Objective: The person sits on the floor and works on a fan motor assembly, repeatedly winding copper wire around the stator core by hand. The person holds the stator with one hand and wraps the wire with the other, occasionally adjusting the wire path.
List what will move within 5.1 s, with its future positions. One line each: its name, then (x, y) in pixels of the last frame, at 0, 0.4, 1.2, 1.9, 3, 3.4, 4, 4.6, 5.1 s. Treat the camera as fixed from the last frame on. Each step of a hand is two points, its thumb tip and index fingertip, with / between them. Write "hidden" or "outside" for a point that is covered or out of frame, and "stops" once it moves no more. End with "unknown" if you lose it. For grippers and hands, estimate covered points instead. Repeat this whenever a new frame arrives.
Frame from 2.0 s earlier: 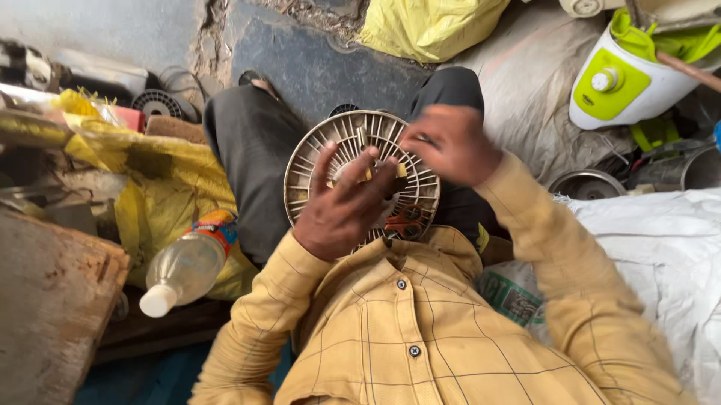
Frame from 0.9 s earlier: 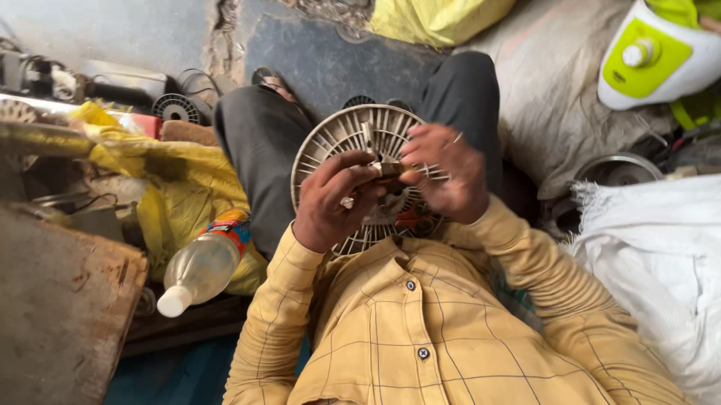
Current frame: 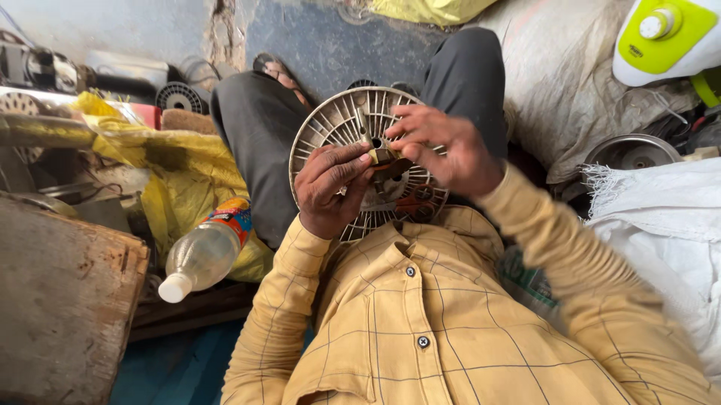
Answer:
thin copper wire: (391, 149) (380, 114) (369, 84) (361, 128) (383, 106) (413, 160) (405, 195) (395, 198) (371, 93)
left hand: (370, 168)/(368, 157) (363, 143)/(355, 126) (381, 106)/(373, 97) (376, 114)/(370, 98) (372, 158)/(374, 151) (374, 159)/(382, 134) (371, 146)/(373, 130) (366, 141)/(366, 131) (373, 125)/(364, 112)
right hand: (396, 156)/(391, 149) (382, 110)/(391, 106) (377, 91)/(396, 87) (378, 114)/(380, 117) (390, 93)/(396, 89) (412, 169)/(415, 161) (420, 197)/(419, 198) (400, 203)/(405, 199) (366, 86)/(378, 80)

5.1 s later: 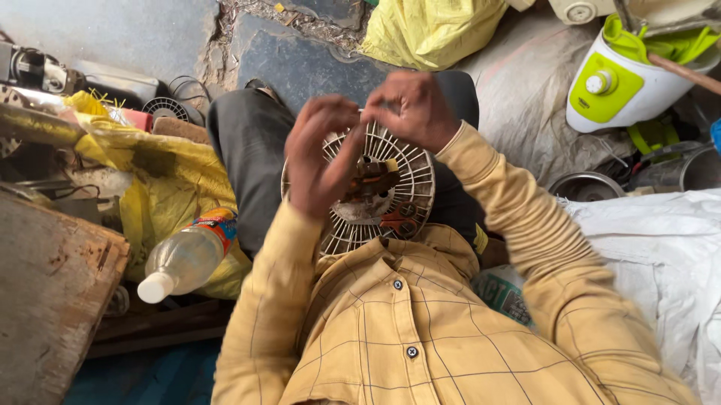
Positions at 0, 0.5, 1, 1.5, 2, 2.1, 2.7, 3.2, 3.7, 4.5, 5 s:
thin copper wire: (363, 119) (381, 144) (351, 168) (400, 136) (403, 114) (439, 154) (447, 183) (370, 126) (367, 169) (381, 220) (351, 151)
left hand: (365, 146)/(358, 133) (347, 165)/(357, 149) (362, 142)/(361, 136) (348, 169)/(355, 145) (378, 142)/(376, 131) (389, 178)/(390, 163) (384, 189)/(393, 175) (372, 199)/(372, 191) (362, 190)/(362, 177) (352, 149)/(354, 140) (365, 142)/(362, 127)
right hand: (359, 113)/(370, 109) (390, 145)/(398, 141) (354, 166)/(373, 164) (404, 133)/(407, 130) (403, 105)/(409, 104) (438, 145)/(440, 141) (466, 185)/(469, 176) (367, 119)/(375, 119) (388, 180)/(370, 171) (388, 216)/(393, 216) (361, 146)/(371, 150)

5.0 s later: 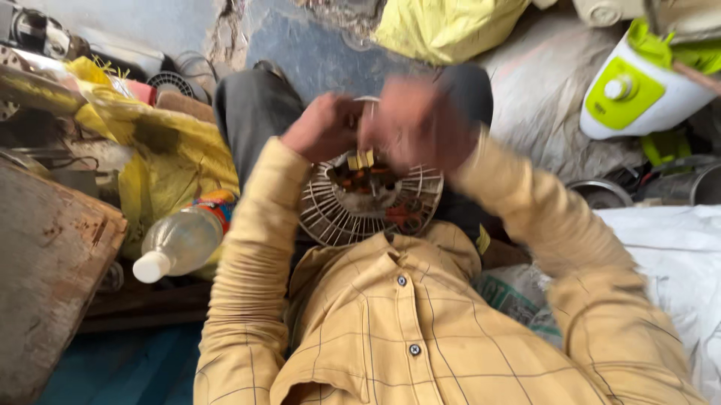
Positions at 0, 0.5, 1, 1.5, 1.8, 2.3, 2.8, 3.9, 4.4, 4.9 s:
thin copper wire: (362, 141) (376, 95) (384, 126) (411, 146) (376, 90) (381, 111) (404, 135) (387, 203) (369, 170) (385, 131)
left hand: (377, 132)/(375, 116) (378, 131)/(369, 121) (379, 179)/(376, 173) (383, 186)/(383, 182) (383, 122)/(380, 111) (370, 155)/(371, 147) (377, 188)/(383, 178) (381, 151)/(392, 136) (377, 136)/(376, 124) (378, 177)/(374, 170)
right hand: (372, 136)/(383, 141) (384, 95)/(395, 92) (390, 120)/(395, 117) (414, 156)/(405, 155) (380, 99)/(400, 94) (390, 103)/(395, 103) (403, 141)/(409, 135) (399, 201)/(397, 200) (373, 160)/(393, 162) (390, 126)/(395, 125)

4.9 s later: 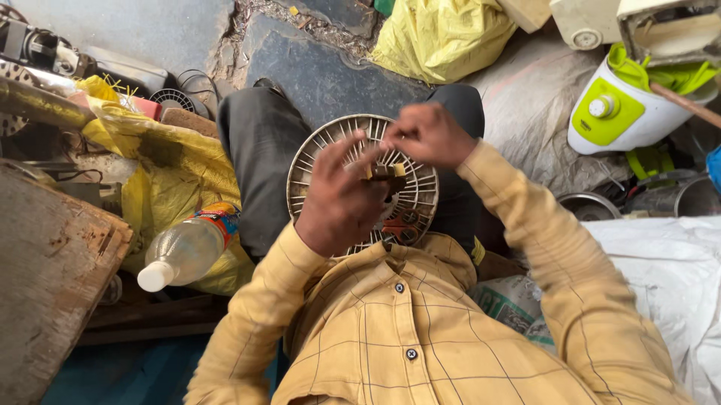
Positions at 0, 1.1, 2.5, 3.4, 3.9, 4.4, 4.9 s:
thin copper wire: (382, 147) (386, 221) (405, 165) (384, 154) (391, 214) (370, 197) (377, 102)
left hand: (376, 191)/(372, 184) (374, 166)/(370, 149) (376, 202)/(380, 192) (373, 200)/(372, 197) (374, 179)/(373, 173) (378, 147)/(381, 138) (380, 138)/(372, 128)
right hand: (386, 143)/(391, 142) (405, 216)/(399, 220) (411, 175)/(413, 172) (386, 154)/(390, 152) (407, 217)/(408, 218) (379, 189)/(381, 195) (377, 121)/(385, 112)

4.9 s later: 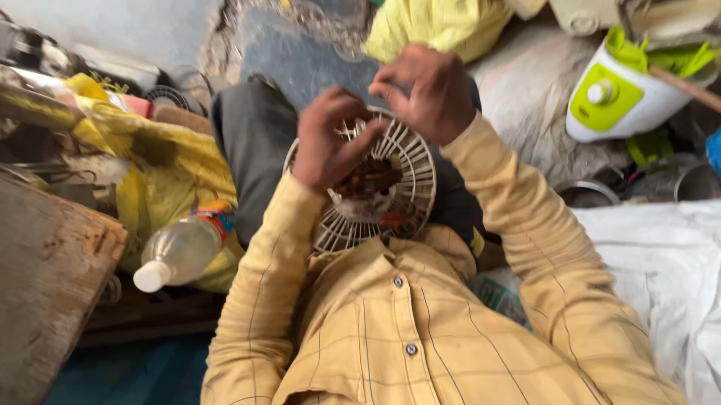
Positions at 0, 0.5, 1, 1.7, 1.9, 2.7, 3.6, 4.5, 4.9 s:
thin copper wire: (371, 93) (374, 126) (410, 142) (389, 140) (367, 96) (364, 105) (380, 210) (379, 132) (381, 216)
left hand: (375, 130)/(367, 120) (363, 182)/(364, 171) (371, 190)/(369, 184) (370, 197)/(372, 191) (373, 134)/(365, 115) (377, 149)/(370, 143) (366, 135)/(372, 127) (371, 184)/(369, 176) (361, 148)/(374, 133)
right hand: (372, 113)/(380, 104) (383, 120)/(388, 117) (402, 160)/(401, 152) (394, 136)/(397, 132) (365, 109)/(375, 102) (363, 102)/(379, 98) (385, 206)/(391, 207) (386, 126)/(391, 123) (392, 219)/(389, 215)

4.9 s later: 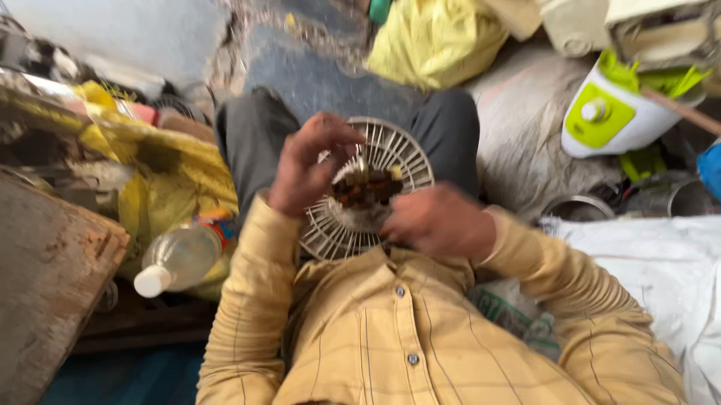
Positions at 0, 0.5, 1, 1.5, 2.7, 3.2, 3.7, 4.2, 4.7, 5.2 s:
thin copper wire: (383, 227) (360, 164) (373, 113) (415, 175) (359, 194) (375, 151) (405, 182) (377, 215) (371, 107) (408, 169)
left hand: (365, 160)/(378, 146) (376, 151)/(372, 142) (373, 146)/(369, 137) (388, 200)/(391, 189) (366, 157)/(362, 148) (368, 198)/(376, 187) (367, 193)/(373, 182) (369, 153)/(370, 149) (376, 141)/(366, 136) (370, 207)/(378, 198)
right hand: (394, 230)/(391, 227) (362, 164)/(374, 162) (372, 112)/(382, 109) (424, 173)/(428, 163) (364, 189)/(382, 187) (377, 145)/(382, 143) (410, 188)/(409, 189) (370, 221)/(383, 214) (366, 117)/(381, 109) (418, 172)/(422, 163)

